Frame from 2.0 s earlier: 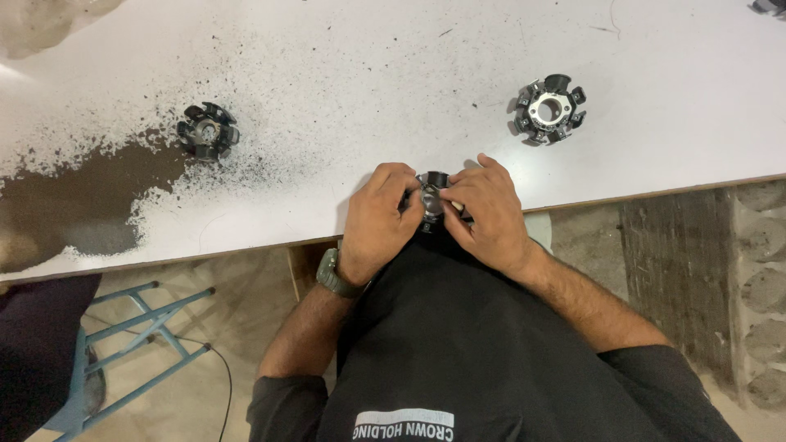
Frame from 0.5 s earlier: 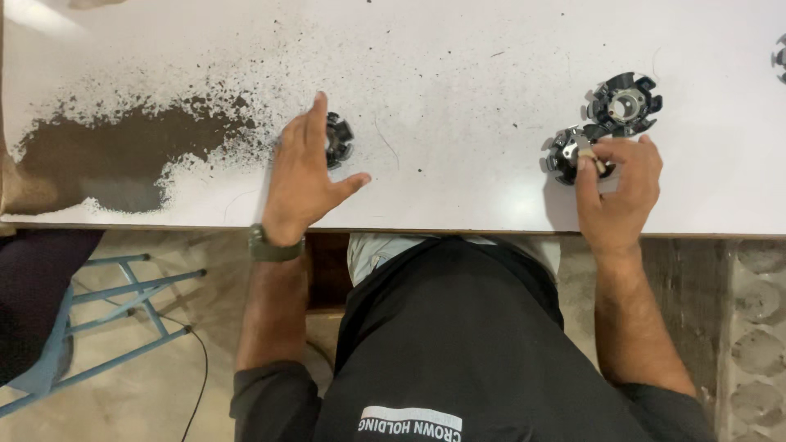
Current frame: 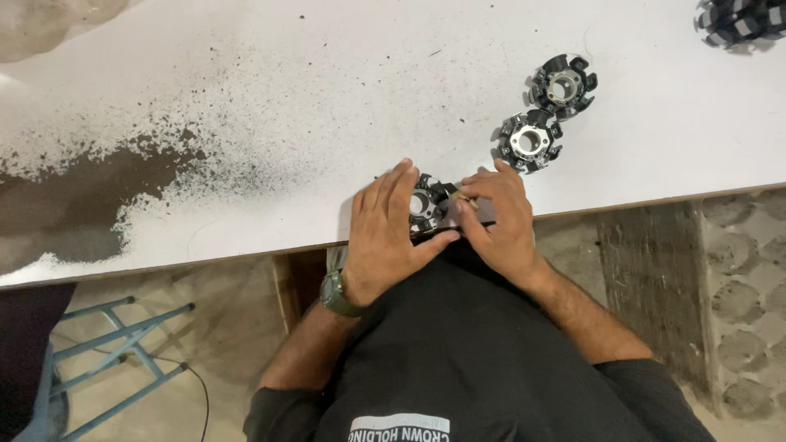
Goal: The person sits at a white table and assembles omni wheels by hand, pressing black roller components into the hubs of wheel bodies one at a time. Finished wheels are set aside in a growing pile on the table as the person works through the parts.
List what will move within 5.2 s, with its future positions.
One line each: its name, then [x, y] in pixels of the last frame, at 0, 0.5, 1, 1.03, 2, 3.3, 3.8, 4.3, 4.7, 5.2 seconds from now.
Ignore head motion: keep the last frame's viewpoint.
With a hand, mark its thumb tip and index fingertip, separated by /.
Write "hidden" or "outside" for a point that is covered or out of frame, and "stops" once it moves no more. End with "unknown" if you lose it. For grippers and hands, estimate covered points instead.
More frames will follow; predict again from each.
small blade with taped handle: [464, 198] [451, 193] [450, 213] [451, 214] [447, 210] [450, 203] [444, 215] [443, 223] [457, 212] [456, 209]
left hand: [450, 236]/[410, 174] [386, 214]/[378, 209] [422, 207]/[417, 188] [421, 207]/[416, 190] [418, 202]/[411, 202] [413, 207]/[415, 194] [405, 203]/[404, 195] [402, 210]/[402, 201] [387, 214]/[382, 196] [349, 218]/[346, 216]
right hand: [463, 202]/[469, 191] [443, 197]/[447, 189] [442, 213]/[447, 199] [442, 214]/[446, 200] [437, 211]/[439, 200] [440, 204]/[441, 192] [433, 217]/[433, 203] [432, 216]/[431, 205] [445, 210]/[451, 200] [448, 209]/[453, 200]

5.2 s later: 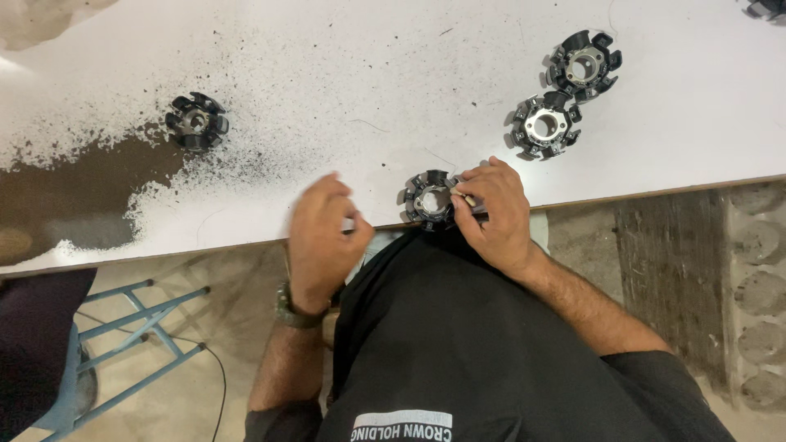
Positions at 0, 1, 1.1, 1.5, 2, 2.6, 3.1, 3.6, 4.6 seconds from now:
black wheel with silver hub: [431, 200] [464, 219] [465, 218] [549, 132] [378, 182] [376, 183] [520, 100] [521, 93] [521, 93]
black wheel with silver hub: [196, 123] [196, 123] [196, 123] [196, 123] [196, 123] [285, 130] [403, 183] [417, 188] [423, 189]
small blade with taped handle: [467, 198] [493, 181] [496, 181] [623, 148] [514, 165] [521, 149] [526, 134] [453, 181] [448, 174]
left hand: [357, 206]/[354, 205] [460, 235]/[445, 223] [464, 237]/[445, 218] [548, 179]/[532, 92] [399, 209]/[357, 157] [330, 138]/[264, 95] [422, 214]/[402, 129] [415, 194]/[407, 186] [420, 190]/[412, 189]
right hand: [457, 198]/[463, 189] [491, 189]/[507, 173] [497, 189]/[512, 174] [623, 162]/[643, 155] [517, 170]/[517, 163] [399, 225]/[392, 220] [523, 136]/[525, 127] [447, 185]/[450, 174] [445, 181]/[448, 165]

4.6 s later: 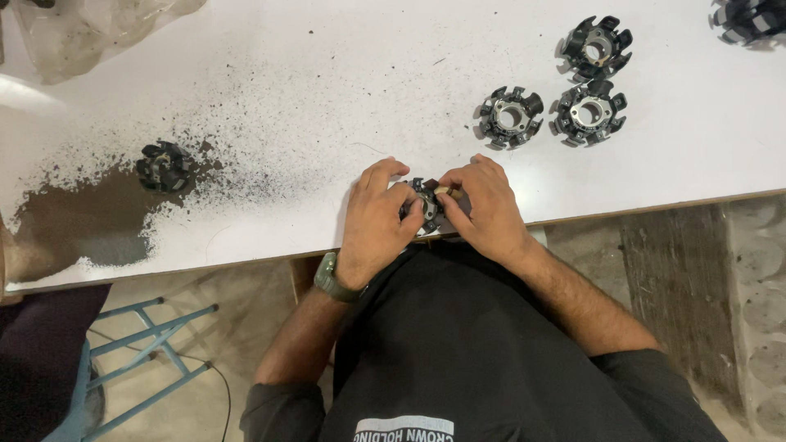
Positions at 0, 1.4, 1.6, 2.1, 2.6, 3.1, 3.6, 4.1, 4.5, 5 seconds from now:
small blade with taped handle: [446, 192] [446, 215] [448, 216] [449, 214] [445, 215] [451, 219] [448, 218] stops
right hand: [443, 198]/[445, 183] [437, 216]/[437, 204] [439, 216]/[440, 206] [440, 216]/[440, 204] [437, 215]/[435, 203] [439, 220]/[442, 209] [439, 218]/[440, 207] [434, 218]/[431, 206] [438, 219]/[441, 208] [435, 215]/[434, 204]

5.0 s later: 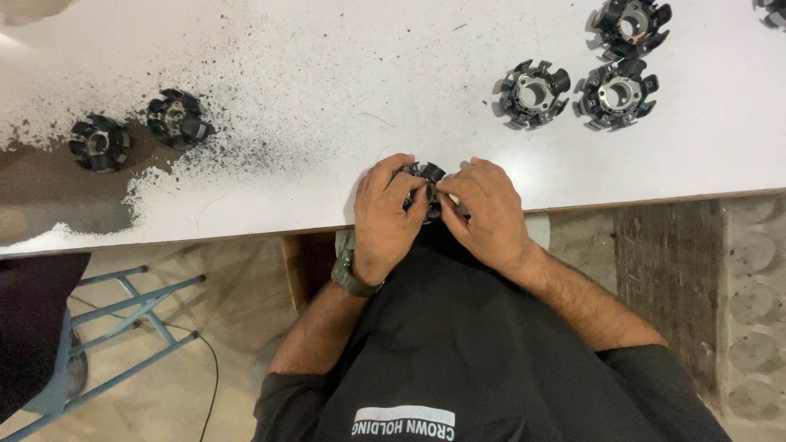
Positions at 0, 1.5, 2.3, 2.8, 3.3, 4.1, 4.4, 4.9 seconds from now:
black wheel with silver hub: [422, 192] [424, 195] [422, 196] [429, 200] [431, 200] [497, 153] [531, 116] [532, 117]
black wheel with silver hub: [178, 118] [178, 118] [178, 118] [178, 118] [178, 118] [178, 118] [187, 119] [369, 147]
black wheel with silver hub: [100, 142] [100, 142] [100, 142] [100, 142] [100, 142] [100, 142] [120, 133] [283, 137]
small blade with taped handle: [452, 198] [469, 197] [458, 192] [452, 208] [457, 214] [524, 153] [552, 108] [477, 184]
left hand: [421, 191]/[420, 182] [404, 191]/[392, 185] [407, 187]/[407, 177] [414, 189]/[416, 178] [413, 199]/[415, 188] [342, 143]/[314, 124] [173, 88]/[108, 85] [363, 155]/[316, 84]
right hand: [442, 197]/[443, 185] [457, 192]/[462, 183] [444, 192]/[449, 181] [441, 207]/[442, 197] [445, 208]/[447, 202] [506, 146]/[510, 140] [540, 108]/[547, 104] [473, 186]/[477, 178]

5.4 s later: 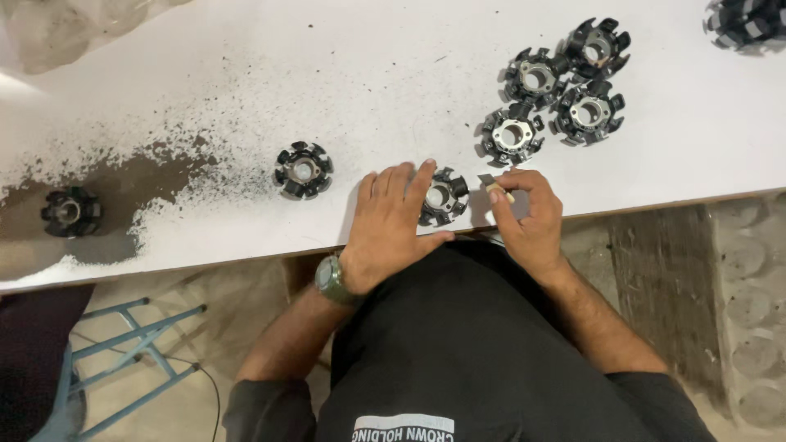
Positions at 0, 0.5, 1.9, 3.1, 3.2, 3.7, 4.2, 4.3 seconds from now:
small blade with taped handle: [496, 189] [475, 200] [466, 215] stops
left hand: [446, 240]/[430, 161] [437, 223]/[426, 196] [434, 208]/[430, 200] [435, 203]/[427, 205] stops
right hand: [495, 192]/[505, 181] [464, 198]/[476, 186] [456, 215]/[461, 203] [456, 213]/[459, 201] stops

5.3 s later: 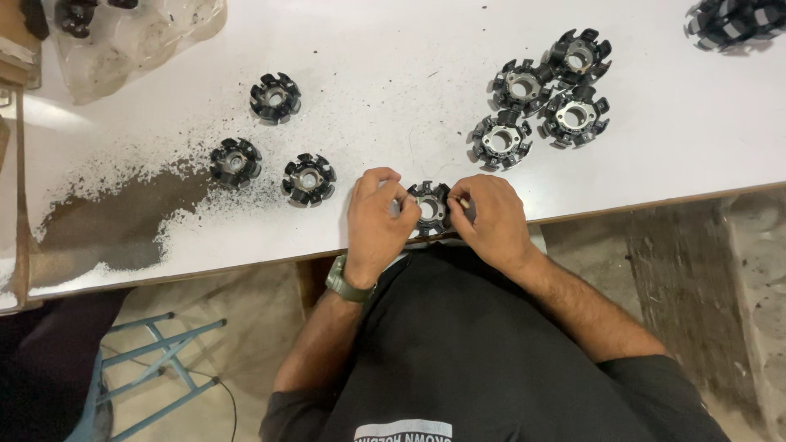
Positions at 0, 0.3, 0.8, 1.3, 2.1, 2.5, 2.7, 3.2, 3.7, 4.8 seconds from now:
black wheel with silver hub: [427, 209] [430, 210] [427, 211] [430, 212] [431, 215] [438, 214] [476, 195] [498, 151] stops
black wheel with silver hub: [308, 179] [308, 179] [308, 179] [308, 179] [308, 179] [308, 179] [314, 177] [394, 222] [424, 210] [427, 211]
small blade with taped handle: [464, 203] [464, 204] [461, 200] [460, 212] [453, 221] [456, 221] [494, 198] [489, 187] [460, 215] [455, 219]
left hand: [413, 200]/[407, 202] [425, 201]/[422, 190] [420, 203]/[418, 193] [421, 197]/[421, 188] [413, 210]/[413, 203] [423, 218]/[423, 207] [352, 182]/[328, 158] [402, 252]/[384, 172] [434, 221]/[417, 195] [430, 214]/[423, 204]
right hand: [454, 203]/[457, 196] [453, 203]/[456, 197] [449, 201]/[452, 192] [449, 213]/[451, 201] [442, 220]/[443, 208] [448, 215]/[445, 206] [483, 191]/[484, 184] [484, 188]/[491, 181] [453, 215]/[455, 206] [450, 218]/[450, 207]

